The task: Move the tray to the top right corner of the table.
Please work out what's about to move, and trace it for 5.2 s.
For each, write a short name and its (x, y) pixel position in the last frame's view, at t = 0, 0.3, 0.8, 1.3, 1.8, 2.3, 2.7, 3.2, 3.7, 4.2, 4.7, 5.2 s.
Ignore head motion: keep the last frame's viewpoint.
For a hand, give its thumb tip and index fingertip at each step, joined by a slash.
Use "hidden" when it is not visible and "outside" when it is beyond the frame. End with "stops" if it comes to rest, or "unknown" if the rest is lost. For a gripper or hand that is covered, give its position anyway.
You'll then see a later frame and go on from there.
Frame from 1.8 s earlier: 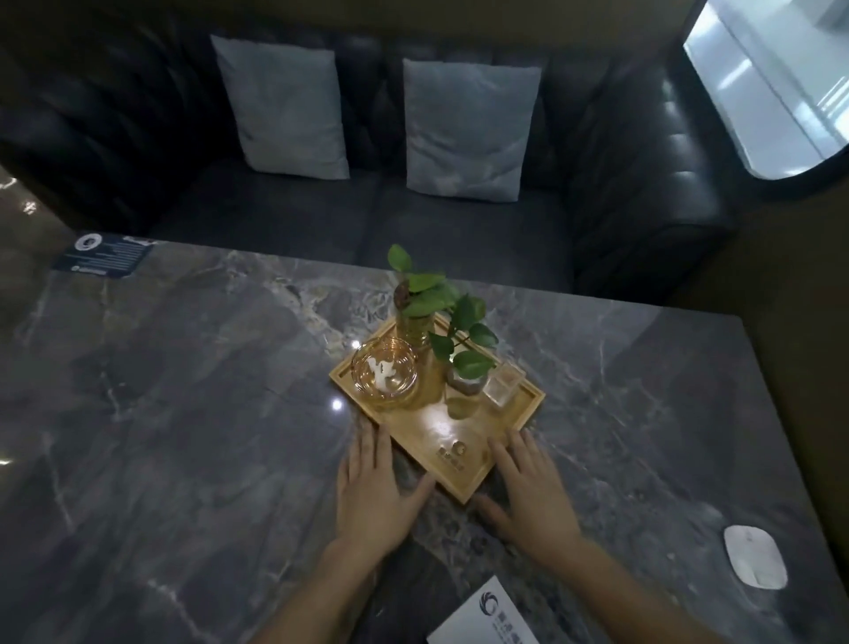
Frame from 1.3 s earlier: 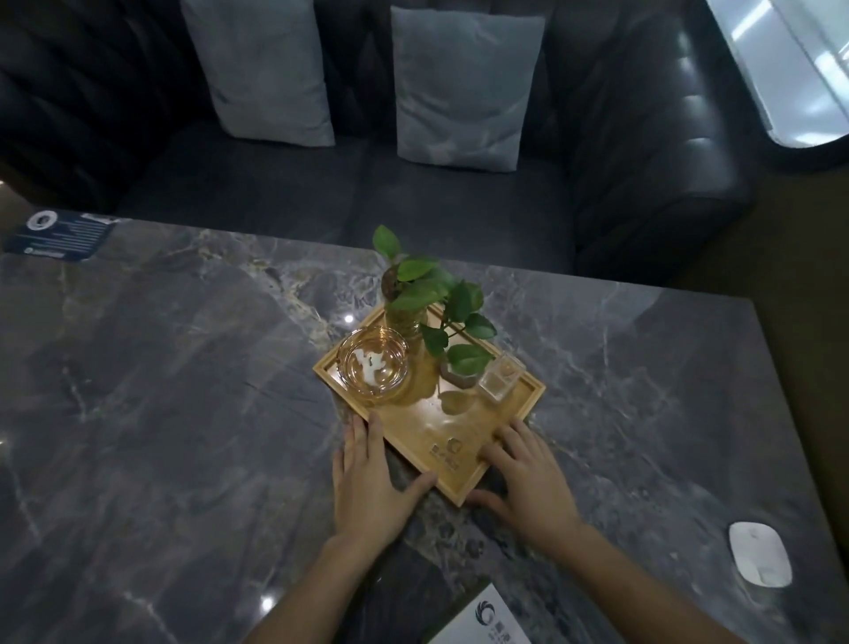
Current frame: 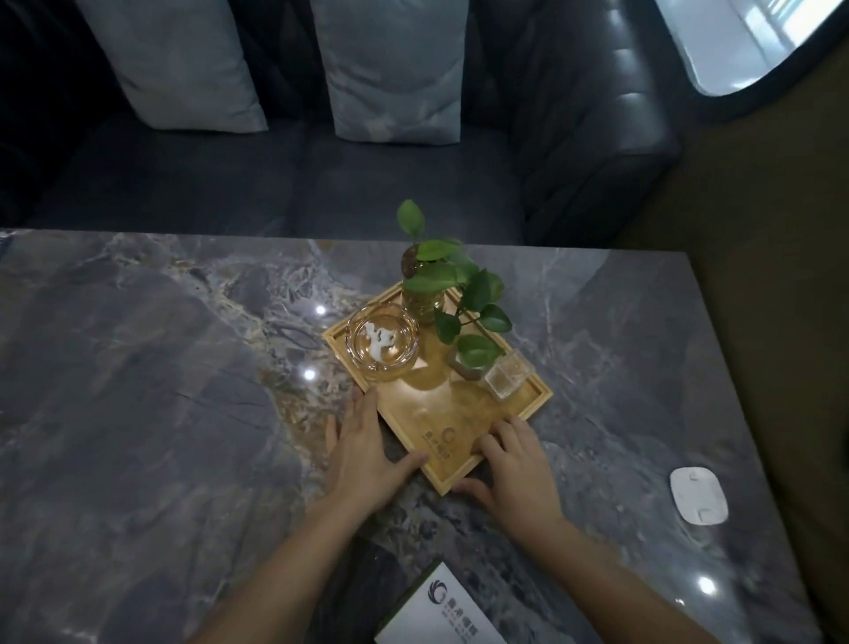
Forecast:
wooden tray with plants and ashtray: (436, 377) (470, 383) (481, 383) (482, 382) (481, 381) (505, 375) (550, 369) (590, 362) (633, 357) (656, 350) (671, 348) (674, 349)
left hand: (431, 445)/(370, 378) (450, 444)/(396, 370) (454, 441)/(402, 364) (492, 486)/(417, 406) (489, 485)/(419, 404) (505, 473)/(441, 391) (546, 466)/(489, 383) (587, 459)/(531, 369) (625, 445)/(575, 354) (647, 437)/(598, 348) (656, 434)/(616, 341) (659, 435)/(617, 345)
right hand: (451, 483)/(478, 458) (468, 492)/(499, 471) (500, 488)/(504, 470) (545, 460)/(589, 409) (542, 451)/(576, 409) (563, 451)/(596, 416) (605, 446)/(637, 420) (643, 444)/(677, 421) (679, 442)/(718, 425) (706, 434)/(742, 415) (724, 437)/(768, 418) (730, 452)/(759, 420)

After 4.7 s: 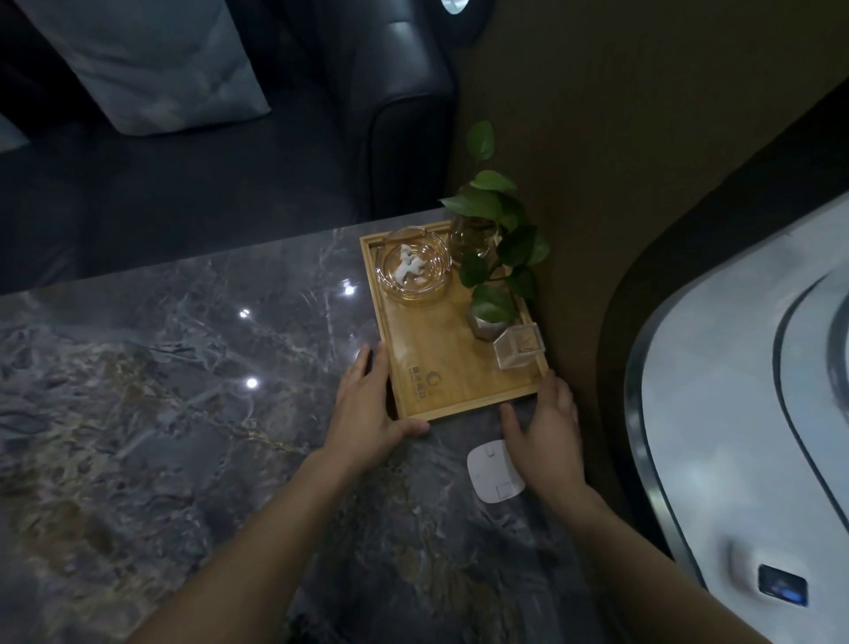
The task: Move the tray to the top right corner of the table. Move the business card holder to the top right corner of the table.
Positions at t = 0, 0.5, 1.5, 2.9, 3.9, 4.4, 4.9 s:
wooden tray with plants and ashtray: (454, 317) (457, 318) (463, 322) (464, 333) stops
white printed business card holder: outside outside outside outside (284, 634) (286, 634) (312, 617)
left hand: (435, 422)/(384, 330) (439, 421)/(388, 333) (444, 424)/(395, 336) (294, 631)/(233, 535) outside outside outside/(220, 640)
right hand: (505, 404)/(550, 370) (509, 419)/(538, 376) (517, 447)/(520, 395) (378, 618)/(396, 516) outside/(256, 642) outside/(257, 641) outside/(311, 639)

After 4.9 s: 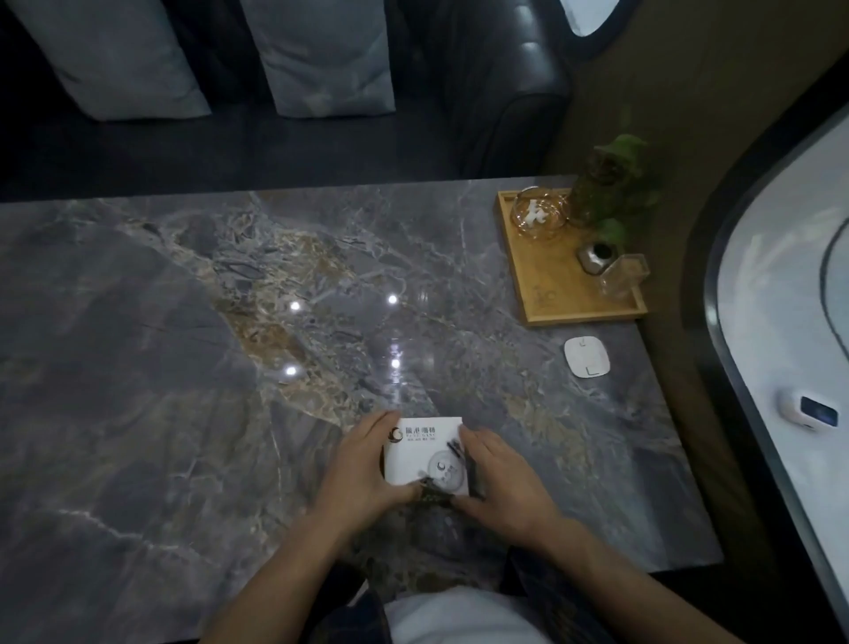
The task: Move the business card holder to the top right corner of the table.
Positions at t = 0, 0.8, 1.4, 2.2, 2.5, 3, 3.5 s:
white printed business card holder: (427, 455) (478, 443) (485, 446) (610, 427) (639, 423) (677, 409) (687, 404)
left hand: (430, 481)/(401, 409) (472, 456)/(434, 401) (472, 458)/(456, 428) (578, 439)/(566, 404) (604, 425)/(597, 400) (633, 410)/(620, 369) (646, 413)/(651, 389)
right hand: (449, 495)/(460, 424) (486, 465)/(497, 406) (503, 461)/(502, 418) (632, 452)/(644, 431) (660, 451)/(664, 438) (675, 468)/(683, 431) (665, 453)/(660, 416)

